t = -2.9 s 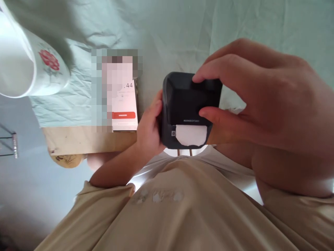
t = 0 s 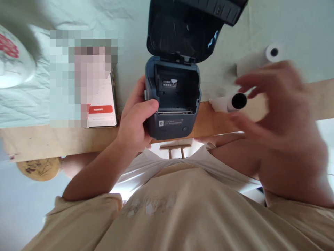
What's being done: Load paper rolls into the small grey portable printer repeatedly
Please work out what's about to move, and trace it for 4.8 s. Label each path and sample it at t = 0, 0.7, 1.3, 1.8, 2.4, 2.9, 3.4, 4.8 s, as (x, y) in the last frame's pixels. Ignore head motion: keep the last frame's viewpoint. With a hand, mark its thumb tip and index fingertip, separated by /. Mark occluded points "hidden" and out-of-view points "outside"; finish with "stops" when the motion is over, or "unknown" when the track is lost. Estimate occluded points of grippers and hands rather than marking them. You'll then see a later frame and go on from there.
thin white paper roll with wide black core: (230, 103) (240, 63) (180, 86) (176, 94) (179, 97) (176, 101) (178, 129) (179, 98)
left hand: (157, 98)/(163, 78) (162, 97)/(162, 81) (159, 96)/(152, 61) (169, 110)/(160, 60) (172, 104)/(160, 61) (178, 113)/(148, 58) (161, 96)/(164, 80) (136, 81)/(164, 78)

